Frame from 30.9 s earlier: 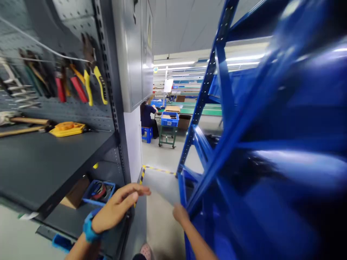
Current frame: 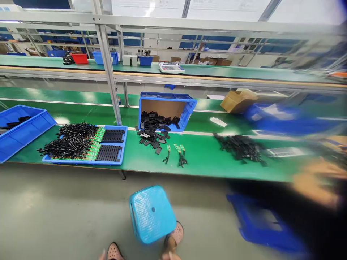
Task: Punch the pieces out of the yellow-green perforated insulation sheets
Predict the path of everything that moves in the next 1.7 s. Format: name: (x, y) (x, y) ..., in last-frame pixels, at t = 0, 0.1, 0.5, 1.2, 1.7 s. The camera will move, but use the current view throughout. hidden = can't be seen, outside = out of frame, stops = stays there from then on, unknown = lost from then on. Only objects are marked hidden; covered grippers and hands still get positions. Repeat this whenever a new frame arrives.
bunch of green circuit boards with black cables: (179, 154) (179, 154) (179, 154) (185, 150) (194, 144)

